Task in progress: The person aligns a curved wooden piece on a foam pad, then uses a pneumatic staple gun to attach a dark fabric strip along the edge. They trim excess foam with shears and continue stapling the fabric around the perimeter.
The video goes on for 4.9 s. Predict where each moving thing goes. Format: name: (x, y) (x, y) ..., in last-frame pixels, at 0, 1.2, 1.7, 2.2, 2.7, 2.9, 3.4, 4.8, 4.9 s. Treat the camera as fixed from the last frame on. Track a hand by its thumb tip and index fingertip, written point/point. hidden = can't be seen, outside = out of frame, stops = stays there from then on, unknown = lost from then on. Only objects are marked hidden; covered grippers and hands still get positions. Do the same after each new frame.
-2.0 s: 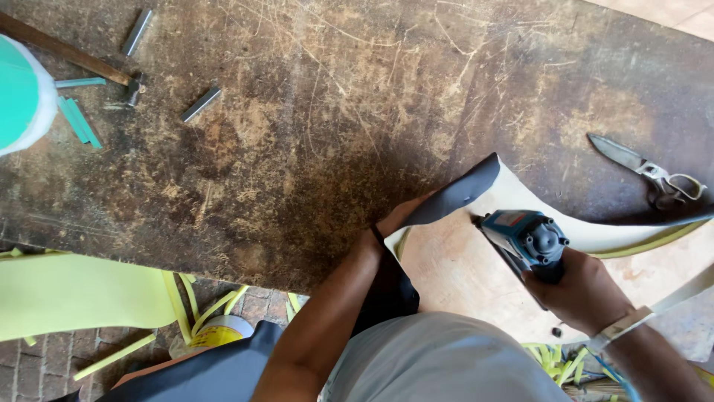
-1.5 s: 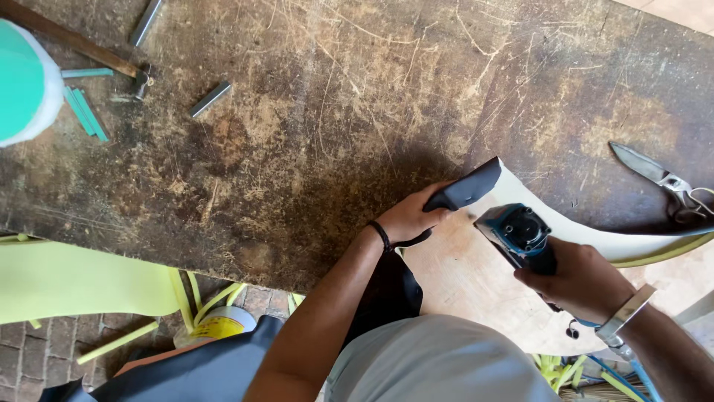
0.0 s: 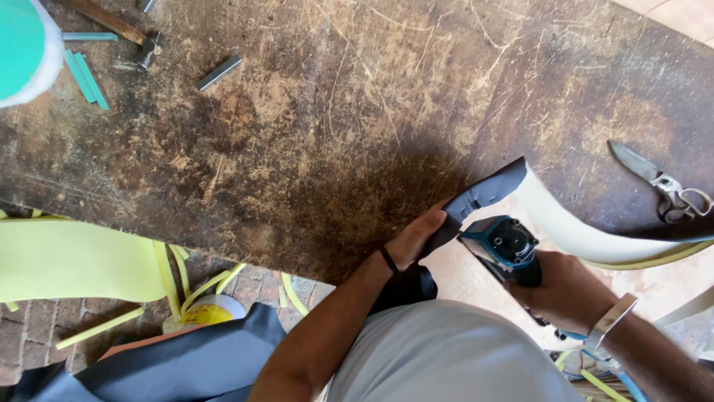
blue pneumatic staple gun: (504, 250) (539, 223) (547, 229) (547, 229) (547, 229) (547, 229) (541, 227) (542, 188) (567, 194)
curved wooden panel with foam and dark fabric: (547, 285) (545, 255) (553, 264) (557, 263) (548, 263) (547, 271) (554, 276) stops
left hand: (443, 210)/(457, 203) (440, 151)/(442, 140) (410, 151)/(422, 154) (417, 154)/(428, 168) (424, 155)/(432, 153) (431, 158)/(432, 155) (446, 165)/(436, 157) (410, 163)/(414, 147) (416, 163)/(409, 142)
right hand: (506, 282)/(527, 292) (522, 259)/(550, 215) (410, 171)/(423, 196) (420, 167)/(424, 184) (436, 151)/(433, 155) (465, 180)/(464, 176) (523, 247)/(567, 213) (529, 187)/(522, 170) (560, 193)/(545, 175)

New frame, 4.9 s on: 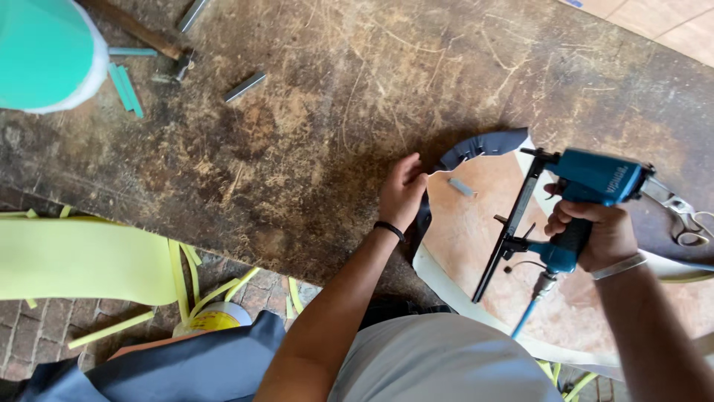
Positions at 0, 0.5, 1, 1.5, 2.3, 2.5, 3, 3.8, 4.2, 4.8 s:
blue pneumatic staple gun: (569, 207) (597, 231) (643, 237) (618, 205) (548, 247) (535, 247) (542, 246) (542, 246) (542, 246) (534, 245)
short strip of staples: (461, 186) (540, 188) hidden hidden hidden hidden hidden hidden hidden hidden
left hand: (425, 174)/(419, 155) (532, 198)/(534, 179) (551, 231)/(565, 215) (565, 176)/(555, 209) (465, 192)/(466, 193) (467, 189)/(464, 182) (411, 160)/(412, 166) (434, 159)/(443, 173) (432, 165)/(445, 172) (452, 176)/(451, 177)
right hand: (564, 206)/(550, 188) (608, 251)/(581, 225) (636, 241)/(619, 220) (614, 213)/(588, 184) (527, 266)/(555, 228) (506, 269)/(535, 234) (444, 209)/(445, 208) (440, 178)/(442, 198) (439, 171)/(450, 169) (498, 245)/(519, 225)

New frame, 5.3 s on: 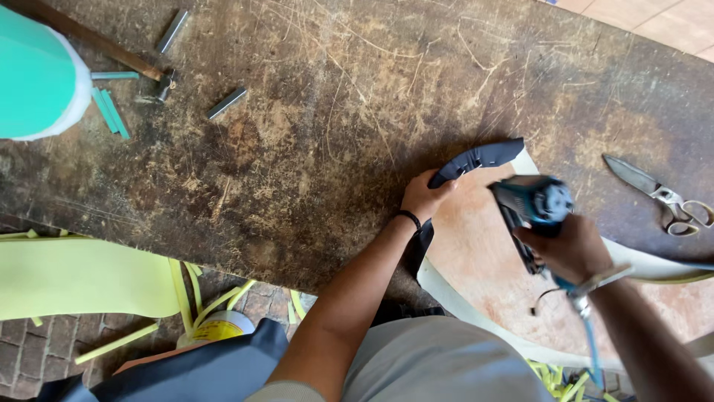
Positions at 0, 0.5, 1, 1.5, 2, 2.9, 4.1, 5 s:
blue pneumatic staple gun: (532, 214) (470, 182) (511, 207) (502, 212) (483, 173) (432, 178) (595, 263) (511, 274)
curved wooden panel with foam and dark fabric: (563, 293) (556, 288) (557, 306) (567, 291) (553, 281) (546, 280) (513, 258) (511, 250)
left hand: (453, 186)/(446, 180) (451, 187)/(446, 177) (426, 198)/(443, 198) (423, 179)/(439, 176) (440, 193)/(434, 167) (439, 207)/(433, 171) (370, 174)/(355, 130) (383, 259)/(380, 269)
right hand: (519, 239)/(536, 245) (470, 199)/(482, 208) (502, 230)/(516, 240) (499, 234)/(502, 223) (480, 199)/(491, 205) (449, 203)/(463, 200) (575, 289)/(586, 269) (497, 291)/(503, 268)

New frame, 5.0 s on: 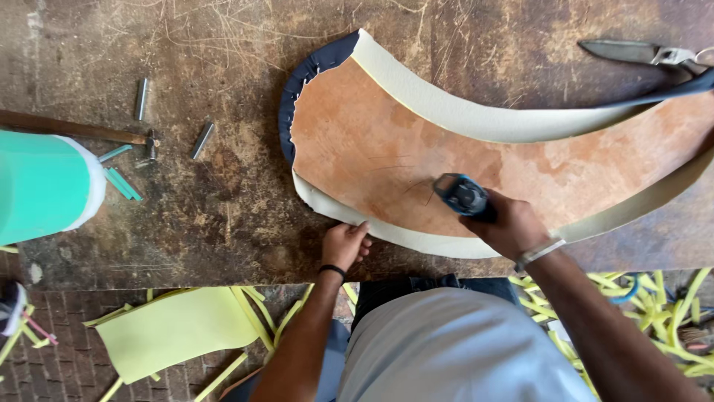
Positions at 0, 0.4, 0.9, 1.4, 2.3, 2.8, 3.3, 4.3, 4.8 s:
blue pneumatic staple gun: (466, 198) (450, 193) (425, 236) (395, 233) (481, 225) (562, 229) (501, 269) (629, 269) (614, 226)
curved wooden panel with foam and dark fabric: (491, 179) (482, 177) (476, 181) (470, 183) (472, 175) (468, 177) (482, 180) (486, 191) (486, 199)
left hand: (363, 225)/(364, 236) (366, 216)/(369, 231) (359, 188)/(376, 194) (350, 188)/(372, 192) (392, 212)/(390, 199) (470, 242)/(462, 241) (468, 222)/(461, 220) (569, 241)/(560, 225) (577, 249)/(564, 246)
right hand: (467, 222)/(474, 198) (457, 217)/(466, 204) (424, 264)/(429, 244) (392, 259)/(399, 235) (465, 250)/(471, 242) (553, 249)/(568, 258) (508, 293)/(515, 271) (649, 299)/(656, 276) (639, 257)/(652, 253)

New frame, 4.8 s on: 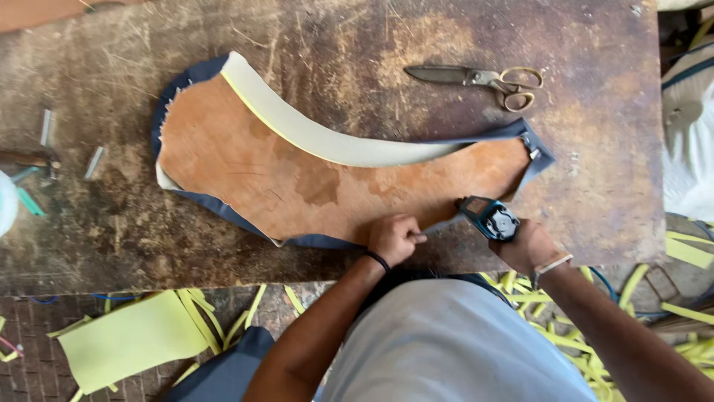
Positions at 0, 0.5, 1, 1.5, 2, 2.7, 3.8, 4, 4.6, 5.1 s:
blue pneumatic staple gun: (490, 218) (451, 250) (462, 246) (605, 174) (582, 173) (601, 192) stops
curved wooden panel with foam and dark fabric: (340, 199) (342, 203) (344, 203) (343, 195) (342, 198) (345, 192) (344, 181) (346, 182) (352, 181) (372, 214)
large metal shears: (480, 77) (480, 77) (480, 77) (480, 77) (480, 77) (484, 74) (487, 234) (479, 244) (484, 218) (406, 178)
left hand: (427, 240)/(414, 237) (418, 232)/(402, 223) (419, 231)/(403, 221) (381, 175)/(381, 169) (435, 226)/(433, 224) (393, 243)/(394, 183) (419, 227)/(415, 159) (419, 226)/(416, 157) (324, 127)/(326, 101) (297, 155)/(297, 154)
right hand: (493, 244)/(509, 240) (477, 267)/(462, 239) (473, 266)/(472, 244) (573, 195)/(620, 179) (571, 181)/(583, 171) (510, 100)/(510, 92) (498, 270)/(511, 273) (470, 276)/(477, 285) (470, 250)/(479, 264) (411, 230)/(430, 227)

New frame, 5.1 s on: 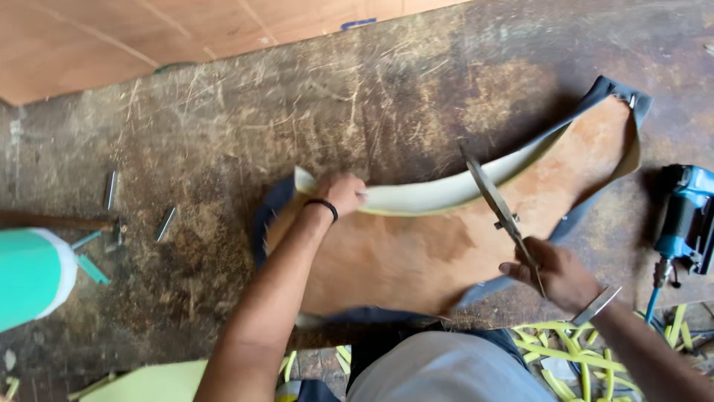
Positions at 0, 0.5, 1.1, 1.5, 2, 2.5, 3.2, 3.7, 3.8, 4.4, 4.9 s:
curved wooden panel with foam and dark fabric: (441, 246) (446, 232) (436, 228) (437, 231) (443, 228) (453, 224) (460, 226) (472, 232) (465, 230) (475, 231) (471, 235)
large metal shears: (503, 216) (381, 169) (359, 160) (390, 166) (428, 160) (447, 168) (469, 170) (568, 152) (560, 149) (579, 159) (604, 122)
left hand: (361, 189)/(358, 188) (342, 191)/(339, 189) (344, 196)/(342, 193) (348, 194)/(343, 190) (388, 195)/(383, 193) (393, 191)/(384, 189) (425, 196)/(420, 198) (460, 186)/(452, 189) (461, 186)/(456, 191) (481, 192)/(467, 193) (495, 181)/(492, 179)
right hand: (505, 265)/(518, 260) (429, 181)/(427, 145) (410, 172)/(415, 138) (444, 158)/(448, 146) (486, 172)/(490, 134) (508, 162)/(513, 152) (524, 168)/(528, 151) (616, 173)/(621, 138) (620, 169)/(629, 136) (657, 162)/(657, 146) (670, 132)/(688, 96)

